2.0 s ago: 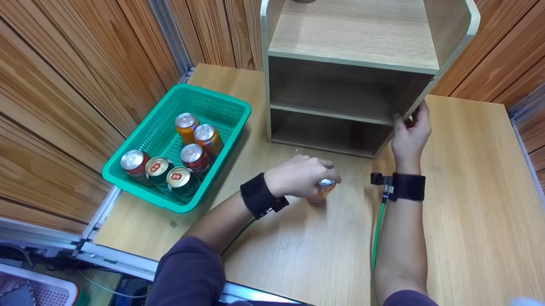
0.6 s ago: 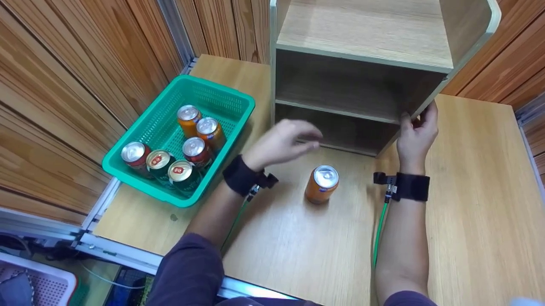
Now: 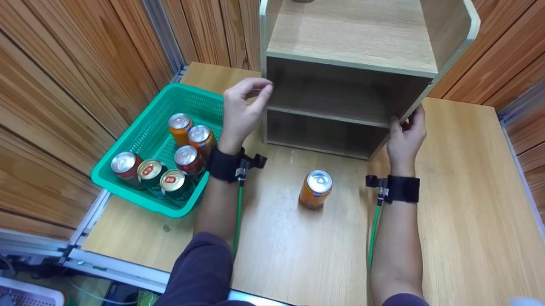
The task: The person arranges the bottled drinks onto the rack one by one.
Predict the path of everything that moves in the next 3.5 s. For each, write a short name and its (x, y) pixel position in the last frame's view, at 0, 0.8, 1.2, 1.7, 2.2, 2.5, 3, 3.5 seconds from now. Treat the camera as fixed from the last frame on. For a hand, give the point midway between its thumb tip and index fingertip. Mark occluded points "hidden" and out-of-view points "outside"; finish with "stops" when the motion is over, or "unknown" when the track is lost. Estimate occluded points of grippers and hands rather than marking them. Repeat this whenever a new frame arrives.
orange soda can: (315, 190) (315, 190) (315, 190) (315, 190) (315, 190) (314, 190) (315, 186) (331, 133)
left hand: (276, 87) (270, 81) stops
right hand: (408, 107) (407, 108) (416, 105) (379, 127) (322, 172) (312, 188) (313, 185) (331, 131)

